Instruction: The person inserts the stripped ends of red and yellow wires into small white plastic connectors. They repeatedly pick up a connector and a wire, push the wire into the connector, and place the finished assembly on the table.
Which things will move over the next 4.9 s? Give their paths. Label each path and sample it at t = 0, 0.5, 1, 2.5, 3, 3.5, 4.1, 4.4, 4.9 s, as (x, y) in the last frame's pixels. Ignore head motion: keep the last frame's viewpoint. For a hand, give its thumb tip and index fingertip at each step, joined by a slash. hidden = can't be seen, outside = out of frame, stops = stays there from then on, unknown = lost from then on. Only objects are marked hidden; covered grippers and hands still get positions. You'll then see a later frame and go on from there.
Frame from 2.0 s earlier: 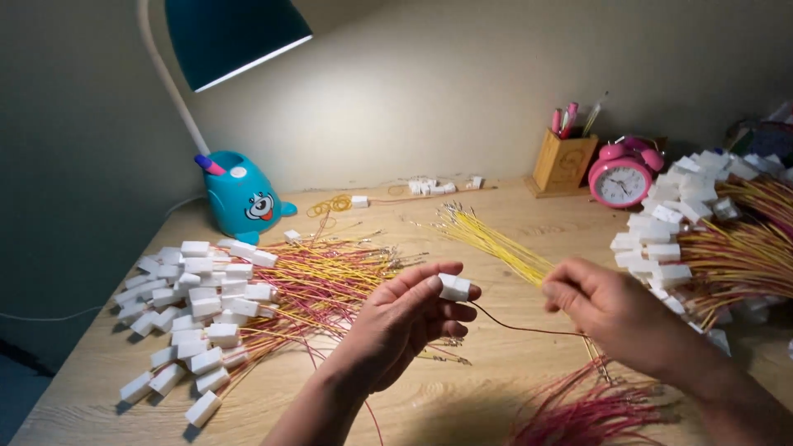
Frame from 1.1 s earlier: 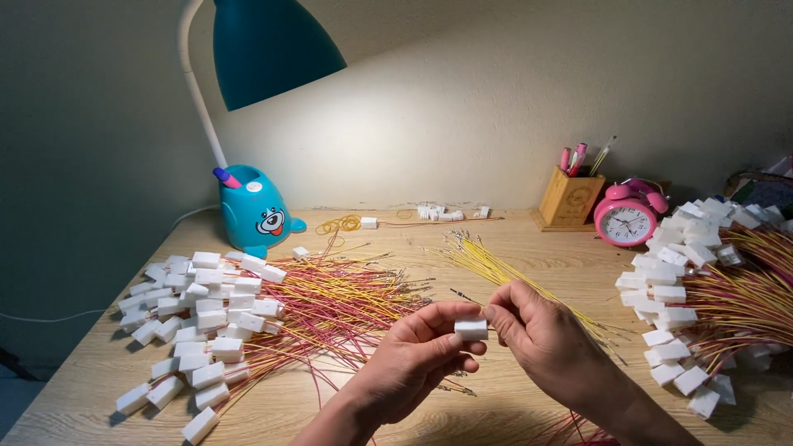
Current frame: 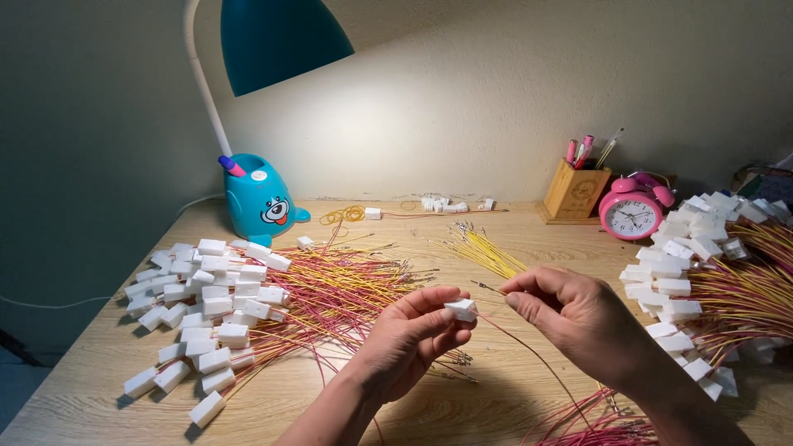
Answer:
yellow wire with metal tips: (502, 292) (499, 301) (499, 311) (488, 310) (484, 318) stops
left hand: (454, 313)/(457, 297) (452, 312)/(456, 294) (452, 311)/(456, 293) (459, 314)/(459, 292) (461, 317)/(454, 291) (466, 320)/(456, 290) stops
right hand: (510, 302)/(502, 306) (508, 304)/(511, 317) (508, 315)/(522, 331) (495, 318)/(504, 330) (491, 319)/(493, 330) (494, 323)/(501, 333) (492, 320)/(493, 328) stops

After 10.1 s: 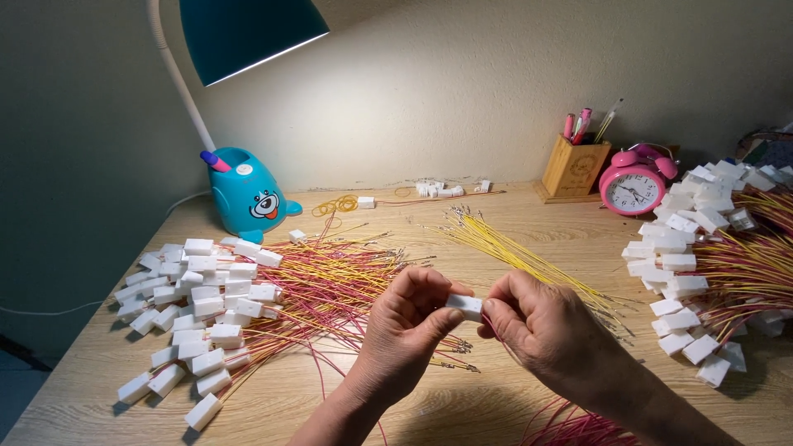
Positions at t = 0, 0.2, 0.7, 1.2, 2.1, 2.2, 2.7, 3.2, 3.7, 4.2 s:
white connector with red wire: (465, 307) (464, 305) (249, 223) (248, 272) (237, 320) stops
yellow wire with metal tips: hidden hidden (384, 254) (353, 312) hidden hidden hidden hidden hidden hidden
white connector with red wire: hidden hidden hidden outside (537, 414) (533, 384) (469, 308) (469, 312) (463, 305) (474, 319)
left hand: (462, 312)/(445, 292) (460, 310)/(444, 290) (242, 227)/(243, 211) (242, 291)/(253, 283) (519, 434)/(526, 418) (526, 430)/(530, 396) (464, 308)/(468, 302) (454, 301)/(468, 304) (460, 311)/(472, 305) (456, 307)/(476, 306)
right hand: (486, 308)/(487, 320) (484, 305)/(485, 319) (510, 299)/(493, 316) (496, 444)/(494, 436) (573, 382)/(566, 385) (577, 357)/(577, 362) (530, 309)/(535, 320) (489, 313)/(496, 325) (494, 310)/(492, 324) (500, 316)/(502, 325)

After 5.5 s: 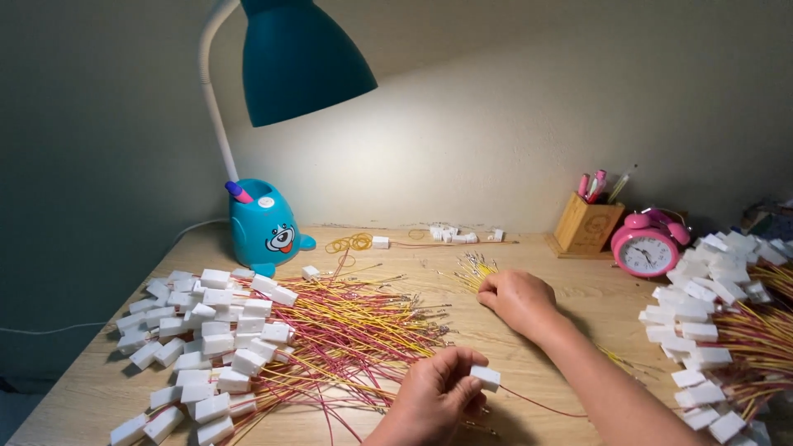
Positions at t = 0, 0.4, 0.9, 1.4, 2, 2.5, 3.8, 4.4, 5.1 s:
white connector with red wire: (486, 378) (488, 380) (488, 381) (490, 384) (501, 391) (491, 378) (501, 389) (506, 388) (505, 383)
yellow wire with metal tips: hidden hidden hidden (683, 220) (547, 370) (561, 376) (523, 391) (527, 391) (524, 384)
left hand: (480, 381)/(485, 366) (483, 383)/(488, 368) (484, 385)/(490, 368) (487, 386)/(492, 371) (497, 395)/(501, 372) (486, 383)/(489, 363) (497, 392)/(498, 376) (501, 390)/(504, 377) (498, 385)/(503, 370)
right hand: (482, 296)/(481, 302) (483, 292)/(490, 298) (487, 289)/(497, 301) (696, 168)/(704, 179) (568, 368)/(580, 388) (542, 377)/(547, 384) (528, 390)/(531, 400) (533, 397)/(540, 410) (528, 387)/(530, 399)

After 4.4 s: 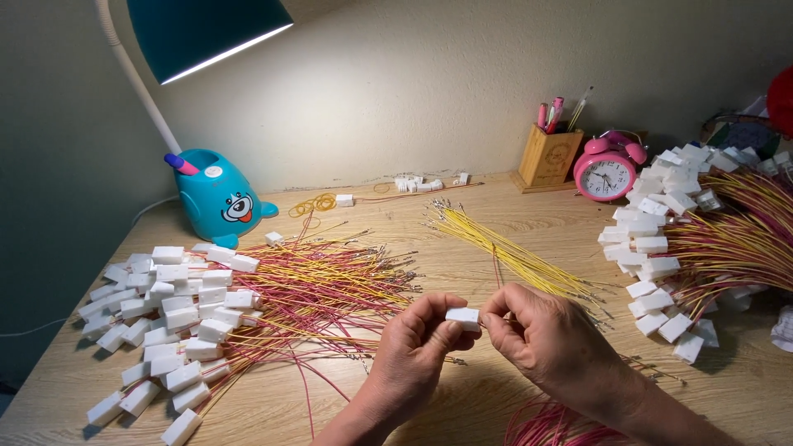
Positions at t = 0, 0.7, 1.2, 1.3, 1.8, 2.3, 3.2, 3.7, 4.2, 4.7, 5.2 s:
white connector with red wire: (463, 318) (460, 313) (312, 240) (263, 250) (207, 301) (206, 348) stops
yellow wire with metal tips: (484, 318) (481, 312) (431, 257) (396, 267) (333, 328) hidden hidden hidden hidden hidden hidden
white connector with red wire: hidden hidden hidden hidden outside outside (455, 308) (461, 318) (441, 320) stops
left hand: (461, 321)/(465, 309) (457, 317)/(462, 303) (311, 246)/(316, 229) (257, 261)/(272, 244) (202, 308)/(207, 299) (331, 303)/(343, 270) (451, 316)/(454, 298) (449, 317)/(453, 304) (440, 320)/(446, 303) (442, 313)/(446, 300) (442, 313)/(447, 299)
right hand: (490, 323)/(497, 333) (484, 314)/(488, 326) (535, 284)/(523, 297) (516, 297)/(502, 303) (494, 400)/(492, 392) (493, 438)/(501, 442) (500, 301)/(499, 314) (500, 315)/(501, 322) (540, 325)/(541, 333) (450, 235)/(454, 238) (468, 234)/(476, 244)

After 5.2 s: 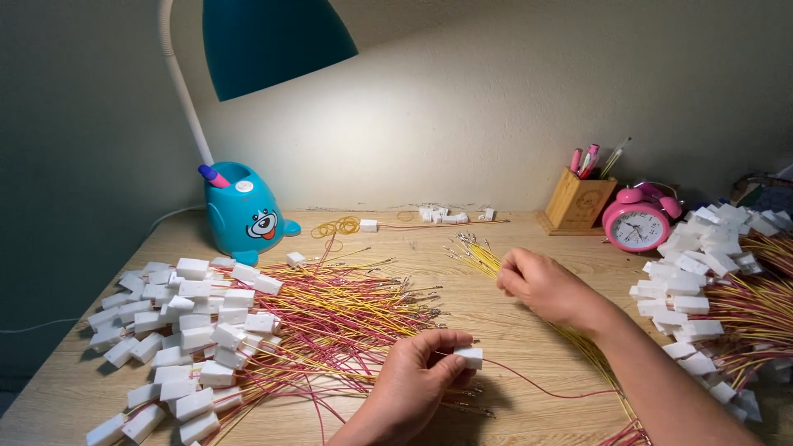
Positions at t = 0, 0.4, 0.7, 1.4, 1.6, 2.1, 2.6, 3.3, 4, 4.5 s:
white connector with red wire: (468, 358) (482, 359) (484, 368) (488, 368) (485, 368) (484, 369) (481, 356) (476, 348) (475, 350) (485, 359)
yellow wire with metal tips: (582, 344) (515, 346) (508, 361) (527, 363) (524, 364) (524, 366) (555, 340) (526, 352) (524, 354) (516, 362)
left hand: (468, 357)/(472, 341) (482, 359)/(482, 343) (482, 359)/(482, 359) (485, 358)/(482, 364) (483, 356)/(477, 359) (479, 353)/(477, 360) (472, 356)/(474, 348) (471, 355)/(474, 331) (472, 355)/(473, 334) (481, 364)/(485, 342)
right hand: (498, 275)/(505, 286) (521, 352)/(525, 360) (515, 361)/(517, 373) (511, 365)/(513, 375) (509, 367)/(512, 373) (513, 368)/(517, 375) (534, 343)/(537, 348) (536, 357)/(539, 364) (542, 364)/(542, 369) (518, 364)/(522, 372)

